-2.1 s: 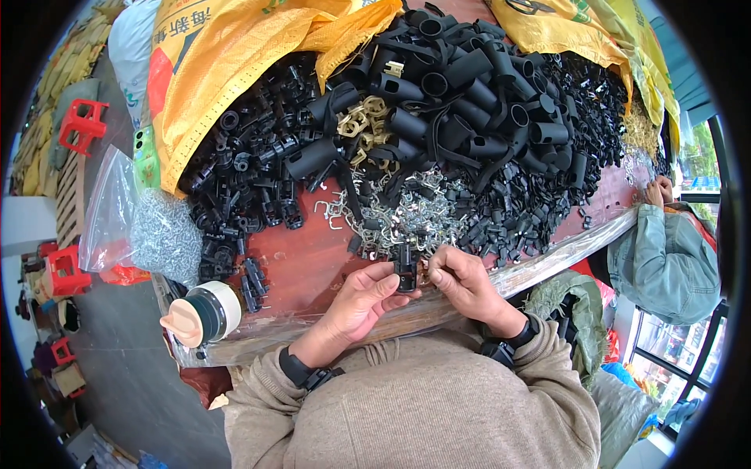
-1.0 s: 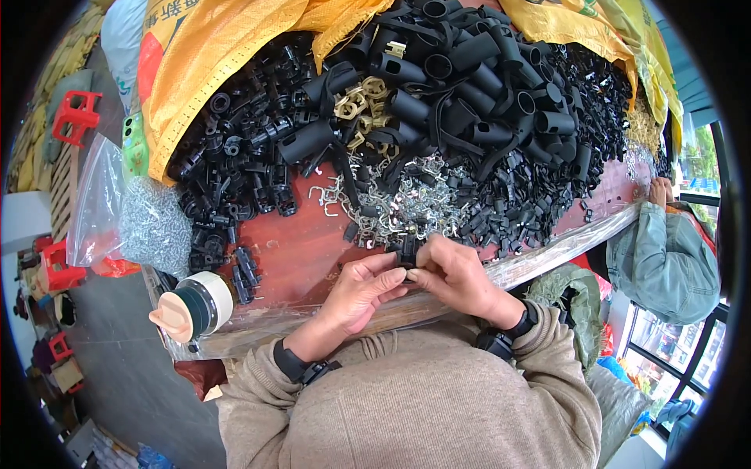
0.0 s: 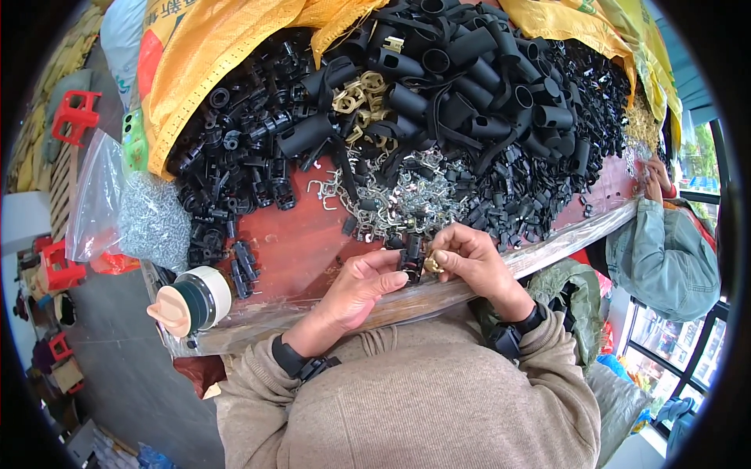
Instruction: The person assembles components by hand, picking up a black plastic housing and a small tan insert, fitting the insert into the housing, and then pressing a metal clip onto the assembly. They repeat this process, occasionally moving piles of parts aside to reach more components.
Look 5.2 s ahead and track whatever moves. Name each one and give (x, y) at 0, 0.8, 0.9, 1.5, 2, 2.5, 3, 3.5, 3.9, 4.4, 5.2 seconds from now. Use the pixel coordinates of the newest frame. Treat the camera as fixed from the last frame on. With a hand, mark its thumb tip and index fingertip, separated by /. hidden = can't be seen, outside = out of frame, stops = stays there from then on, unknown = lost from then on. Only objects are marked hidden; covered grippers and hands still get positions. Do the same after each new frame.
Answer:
black plastic housing: (413, 258) (409, 260) (407, 253) (412, 257) (415, 255) (410, 252) (407, 247) (399, 243) (397, 246) (397, 245) (393, 252)
tan plastic insert: (433, 264) (430, 267) (438, 256) (443, 249) (431, 264) (412, 270) (410, 266) (403, 264) (405, 264) (404, 260) (393, 265)
left hand: (402, 276)/(414, 257) (400, 277)/(411, 255) (399, 272)/(408, 251) (403, 273)/(411, 254) (407, 275)/(410, 254) (404, 273)/(405, 255) (403, 267)/(407, 255) (396, 263)/(401, 257) (395, 263)/(400, 257) (396, 264)/(399, 255) (387, 263)/(397, 259)
right hand: (437, 254)/(434, 252) (425, 272)/(421, 264) (432, 265)/(429, 258) (451, 238)/(450, 247) (440, 254)/(447, 262) (418, 255)/(424, 264) (412, 251)/(420, 257) (406, 250)/(416, 255) (406, 247)/(413, 254) (407, 247)/(413, 255) (474, 243)/(479, 230)

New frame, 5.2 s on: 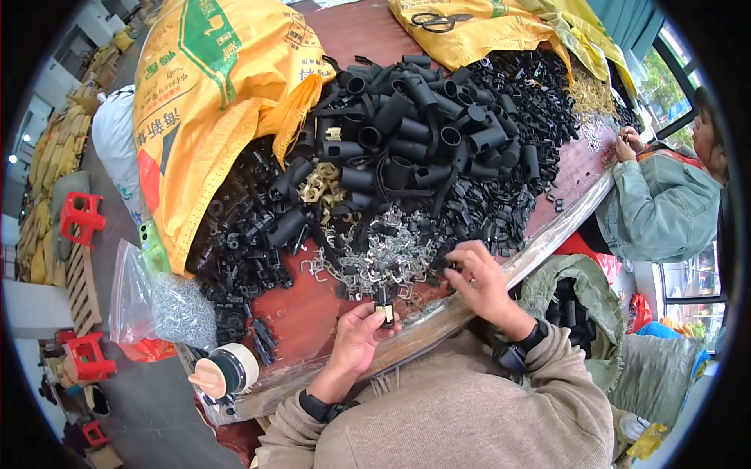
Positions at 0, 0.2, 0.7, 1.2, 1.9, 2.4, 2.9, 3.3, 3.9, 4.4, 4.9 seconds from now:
black plastic housing: (383, 303) (384, 299) (386, 298) (388, 296) (393, 297) (396, 299) (396, 300) (385, 294) (403, 313) (403, 313) hidden
black tube with lever: (358, 179) (358, 179) (358, 179) (358, 179) (358, 179) (358, 179) (362, 177) (426, 218) (425, 305) (420, 308) (421, 317)
small black plastic piece: hidden hidden hidden (456, 249) (397, 304) hidden hidden hidden hidden hidden hidden
left hand: (378, 313)/(388, 308) (380, 311)/(390, 305) (380, 310)/(388, 300) (383, 309)/(392, 299) (391, 308)/(397, 299) (391, 310)/(403, 306) (390, 309)/(393, 293) (376, 309)/(383, 295) (399, 317)/(402, 304) (397, 311)/(399, 298) (397, 311)/(391, 291)
right hand: (450, 276)/(451, 264) (460, 271)/(458, 258) (457, 255)/(454, 247) (458, 244)/(451, 238) (403, 303)/(398, 294) (409, 250)/(403, 245) (375, 182)/(366, 160) (439, 212)/(418, 198) (425, 275)/(411, 287) (428, 275)/(409, 287) (436, 338)/(384, 299)

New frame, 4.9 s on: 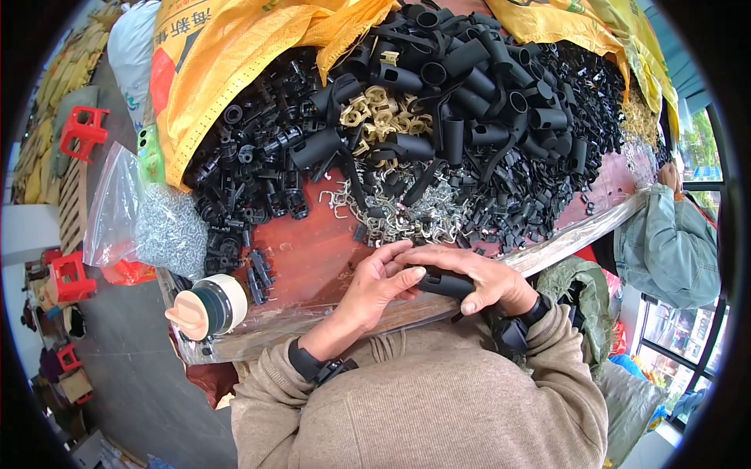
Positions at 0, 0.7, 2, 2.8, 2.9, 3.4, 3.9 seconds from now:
black plastic housing: hidden hidden (317, 214) (376, 261) (370, 261) (377, 265) (385, 275)
left hand: (419, 270)/(412, 246) (429, 293)/(418, 243) (323, 231)/(309, 225) (379, 272)/(379, 257) (382, 275)/(382, 260) (397, 276)/(394, 265) (409, 278)/(403, 271)
right hand: (466, 311)/(412, 254) (460, 300)/(436, 271) (454, 247)/(453, 240) (466, 242)/(467, 235) (468, 241)/(467, 234) (462, 241)/(463, 237) (412, 276)/(407, 283)

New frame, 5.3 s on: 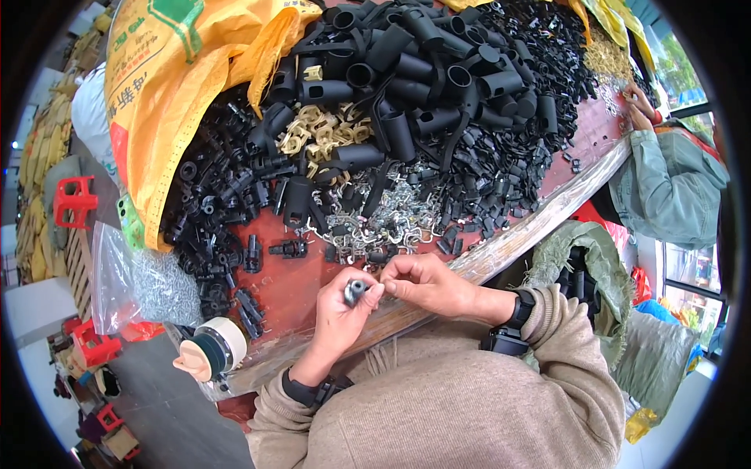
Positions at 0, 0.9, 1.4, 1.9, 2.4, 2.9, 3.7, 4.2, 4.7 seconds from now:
black plastic housing: (356, 291) (392, 267) stops
left hand: (381, 289)/(373, 280) (386, 283)/(399, 265) (392, 287)/(403, 271) (387, 284)/(399, 269) (387, 283)/(400, 269) (380, 280)/(395, 268) stops
right hand: (386, 285)/(386, 291) (401, 291)/(407, 286) (403, 289)/(403, 284) (400, 287)/(400, 282) (400, 288)/(405, 283) (430, 241)/(431, 233) (409, 309)/(392, 285) (411, 306)/(390, 275) (421, 292)/(404, 272)

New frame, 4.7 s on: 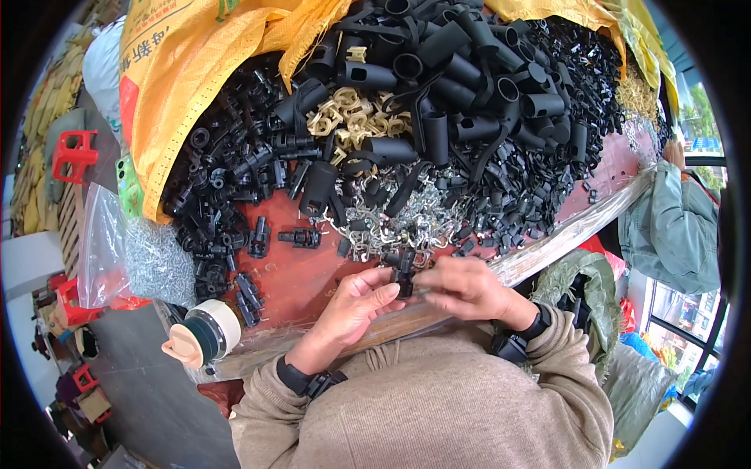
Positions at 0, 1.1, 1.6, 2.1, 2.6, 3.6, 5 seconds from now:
black plastic housing: (404, 273) (399, 267) (403, 268) (401, 267) (396, 263) (407, 262) (419, 266)
small metal clip: hidden (447, 239) (417, 273) hidden hidden hidden hidden
right hand: (432, 298)/(419, 276) (451, 235)/(448, 233) (428, 275)/(422, 263) (431, 255)/(430, 243) (429, 254)/(432, 245) (428, 276)/(431, 271) (434, 283)/(437, 281)

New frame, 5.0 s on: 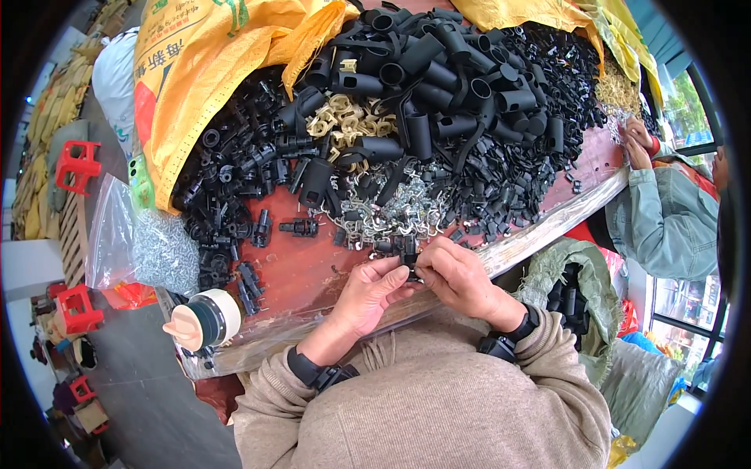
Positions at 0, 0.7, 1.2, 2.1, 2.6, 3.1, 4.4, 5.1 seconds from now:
black plastic housing: (408, 254) (376, 261) (344, 259) (349, 257) (360, 270) (403, 271) (356, 261) (391, 263)
tan plastic insert: hidden hidden hidden hidden hidden (422, 261) (358, 271) (394, 274)
small black plastic piece: hidden hidden hidden hidden hidden hidden (381, 249) (395, 256)
left hand: (400, 269)/(411, 259) (372, 281)/(384, 267) (336, 271)/(346, 259) (339, 272)/(352, 251) (344, 278)/(360, 261) (385, 273)/(398, 272) (350, 274)/(358, 263) (384, 272)/(390, 258)
right hand: (423, 270)/(425, 266) (388, 234)/(394, 226) (360, 181)/(364, 169) (384, 271)/(385, 257) (387, 285)/(380, 265) (432, 274)/(421, 235) (390, 254)/(388, 243) (399, 269)/(396, 249)

